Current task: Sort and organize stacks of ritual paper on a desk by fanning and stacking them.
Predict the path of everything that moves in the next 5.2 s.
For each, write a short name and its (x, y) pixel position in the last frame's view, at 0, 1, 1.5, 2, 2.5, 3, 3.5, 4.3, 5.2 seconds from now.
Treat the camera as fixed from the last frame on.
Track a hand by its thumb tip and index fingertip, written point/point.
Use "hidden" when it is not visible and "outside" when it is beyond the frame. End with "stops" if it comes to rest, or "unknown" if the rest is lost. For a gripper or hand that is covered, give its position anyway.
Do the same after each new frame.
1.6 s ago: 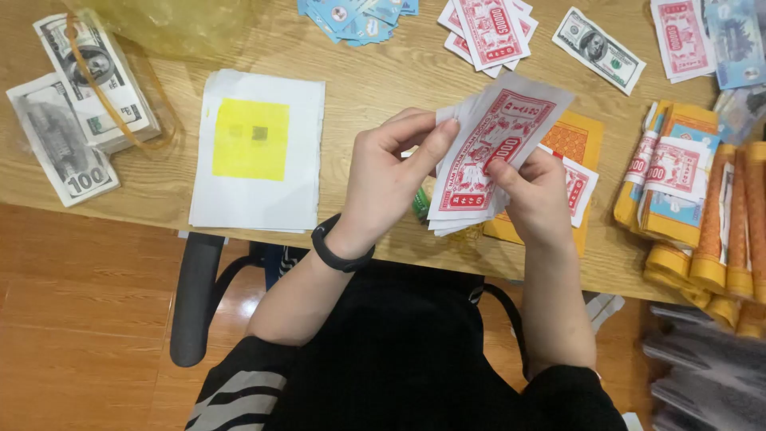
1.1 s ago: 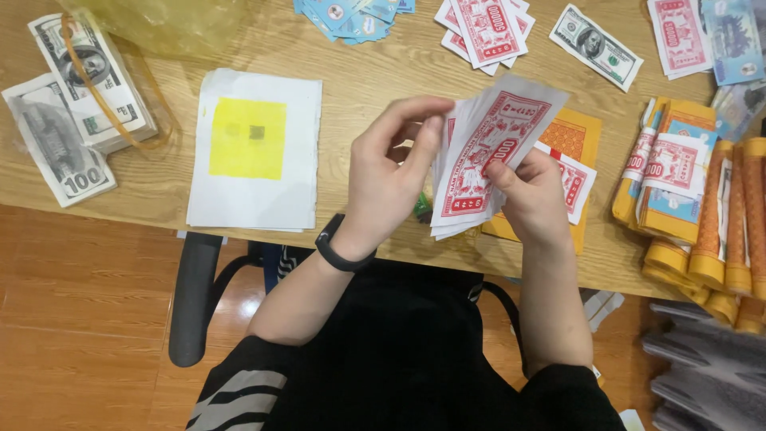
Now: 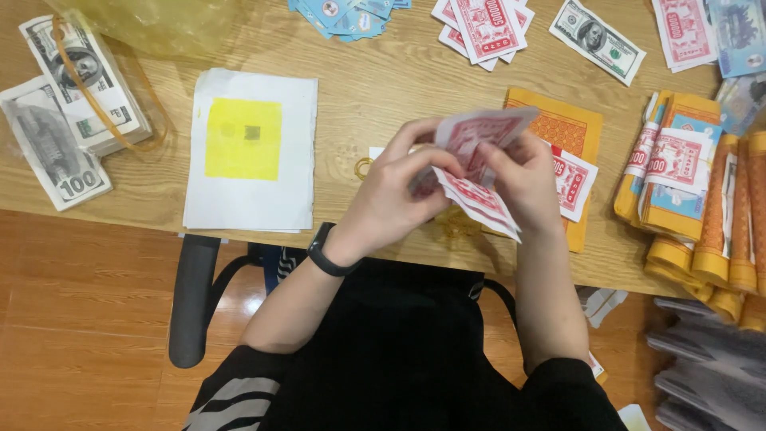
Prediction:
loose stack of red-printed ritual notes: (479, 168) (450, 66) (521, 11) (490, 20) (484, 22) stops
red-banded stack of ritual notes: (558, 180) (558, 180) (558, 180) (558, 180) (558, 180) (548, 171) (574, 165) (512, 172) (501, 178)
thick tied bundle of imitation dollar bills: (87, 81) (87, 81) (87, 81) (87, 81) (87, 81) (87, 81) (87, 81) (87, 81) outside
left hand: (446, 192)/(460, 171) (432, 79)/(429, 69) (415, 126)/(419, 111) (402, 133)/(408, 116) (387, 170)/(392, 160) (386, 175)/(395, 168) (389, 179)/(399, 169) (165, 128)/(154, 111) outside
right hand: (474, 148)/(476, 127) (480, 110)/(490, 96) outside outside/(527, 3) (522, 71)/(520, 71) (547, 182)/(556, 134) (600, 163)/(607, 158) (527, 170)/(527, 163) (515, 173)/(514, 170)

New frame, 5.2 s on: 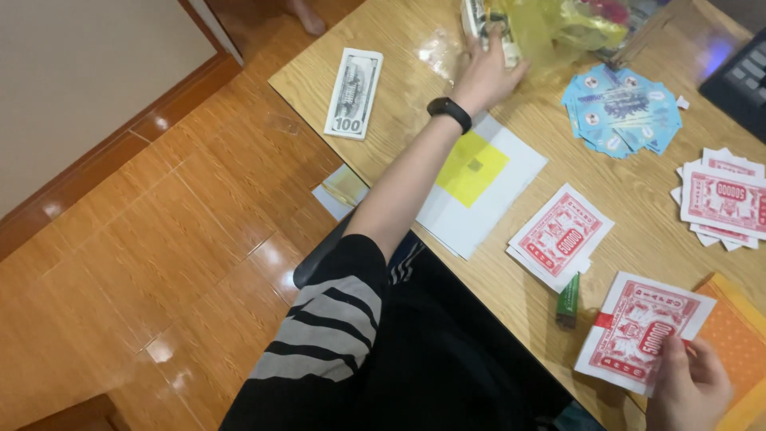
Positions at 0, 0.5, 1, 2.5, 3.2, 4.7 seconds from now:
red-banded stack of ritual notes: (644, 333) (654, 331) (653, 328) (679, 333) (659, 342) (662, 349)
thick tied bundle of imitation dollar bills: (491, 30) (516, 54) stops
thin stack of imitation $100 bills: (354, 93) (369, 71) (436, 57) (436, 57) (439, 59) (521, 36)
left hand: (528, 58)/(497, 24) (391, 87)/(367, 66) (422, 71)/(429, 41) (346, 155)/(361, 165) (497, 75)/(473, 68) (534, 14)/(553, 7)
right hand: (673, 338)/(671, 335) (683, 340)/(690, 343) (682, 338)/(687, 337) (702, 349)/(702, 340) (685, 357)/(684, 349) (675, 359)/(674, 353)

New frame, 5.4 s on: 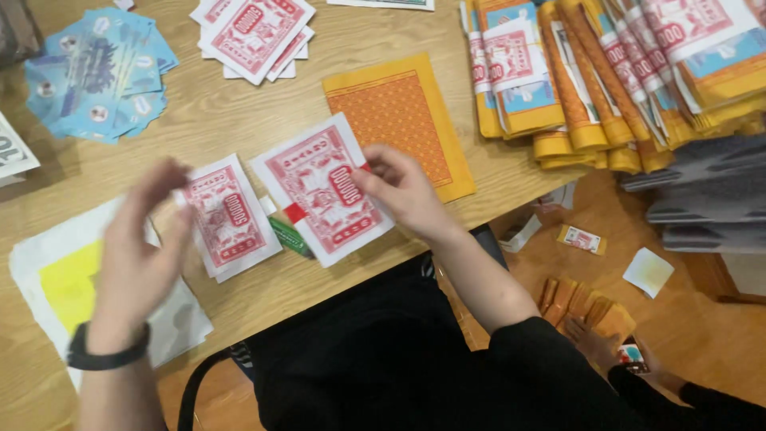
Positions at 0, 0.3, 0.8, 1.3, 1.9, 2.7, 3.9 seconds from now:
red-banded stack of ritual notes: (323, 189) (301, 230) (296, 215) (275, 213) (297, 213) (299, 221) (311, 212)
left hand: (188, 207)/(175, 163) (306, 229)/(308, 201) (296, 212)/(316, 182) (279, 207)/(286, 183) (261, 230)/(280, 210) (261, 241)/(256, 239) (216, 276)/(215, 263)
right hand: (352, 179)/(344, 170) (327, 222)/(322, 206) (324, 211)/(324, 178) (306, 221)/(301, 181) (333, 184)/(336, 172) (323, 233)/(324, 203) (326, 222)/(327, 210)

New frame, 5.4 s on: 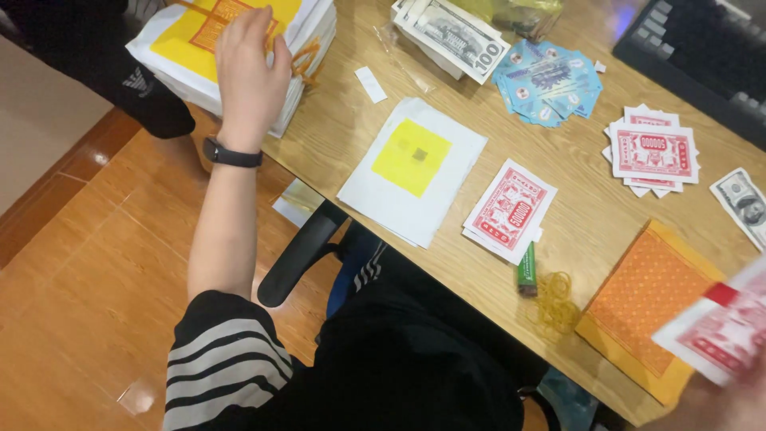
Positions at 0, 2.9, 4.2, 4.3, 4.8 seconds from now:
red-banded stack of ritual notes: (730, 326) hidden (560, 198) (522, 197) (505, 189)
green lighter: (527, 268) (527, 268) (527, 268) (527, 268) (560, 260)
left hand: (277, 38)/(271, 11) (459, 123)/(475, 105) (548, 172)/(577, 171) (529, 172)/(561, 166) (484, 183)/(497, 172)
right hand: (726, 320)/(756, 328) outside (541, 266)/(573, 200) (588, 263)/(569, 207) (537, 269)/(554, 261)

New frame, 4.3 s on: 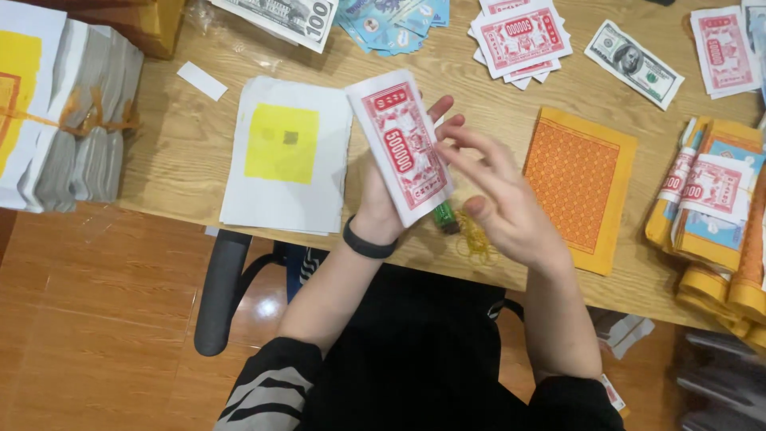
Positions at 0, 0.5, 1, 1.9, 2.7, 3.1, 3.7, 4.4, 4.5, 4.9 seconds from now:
red-banded stack of ritual notes: (400, 146) (383, 143) (368, 144) (405, 182) (427, 183) (430, 185) (439, 204) (461, 178) (455, 173) (447, 214)
green lighter: (444, 217) (468, 188) (500, 141) (430, 206) (452, 201) (435, 194) (443, 221) (446, 194) (448, 183) (432, 245)
left hand: (394, 118)/(424, 98) (358, 146)/(369, 127) (295, 136)/(374, 89) (389, 157)/(445, 151) (405, 144)/(474, 134) (408, 171)/(454, 176) (411, 164)/(473, 160) (421, 152)/(478, 154) (424, 161)/(472, 169) (420, 193)/(443, 199)
right hand: (464, 202)/(434, 145) (449, 206)/(465, 190) (503, 155)/(480, 140) (439, 209)/(429, 191) (456, 216)/(453, 191) (443, 208)/(440, 191) (466, 217)/(457, 208) (453, 206)/(456, 193) (449, 201)/(454, 188) (448, 235)/(436, 227)

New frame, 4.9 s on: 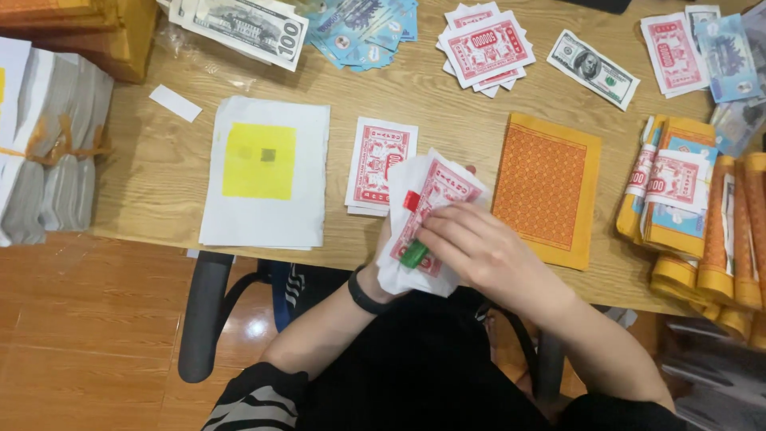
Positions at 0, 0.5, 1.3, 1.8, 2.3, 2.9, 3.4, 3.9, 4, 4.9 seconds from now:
red-banded stack of ritual notes: (431, 220) (411, 211) (416, 210) (418, 189) (410, 195) (399, 206) (398, 206) (422, 204) (424, 201) (379, 142)
green lighter: (416, 251) (437, 228) (414, 241) (430, 177) (399, 199) (404, 175) (414, 206) (432, 204) (433, 200) (437, 198)
left hand: (404, 202)/(427, 206) (390, 184)/(442, 176) (363, 181)/(432, 161) (375, 169)/(418, 167) (356, 168)/(418, 163) (408, 157)/(450, 162) (376, 170)/(415, 173) (419, 146)/(454, 150) (421, 145)/(455, 147) (364, 150)/(336, 136)
right hand: (431, 240)/(420, 233) (449, 226)/(437, 209) (441, 241)/(417, 221) (438, 196)/(434, 172) (400, 212)/(407, 195) (406, 193)/(412, 173) (425, 219)/(422, 204) (438, 222)/(437, 206) (437, 220)/(435, 198) (430, 211)/(432, 186)

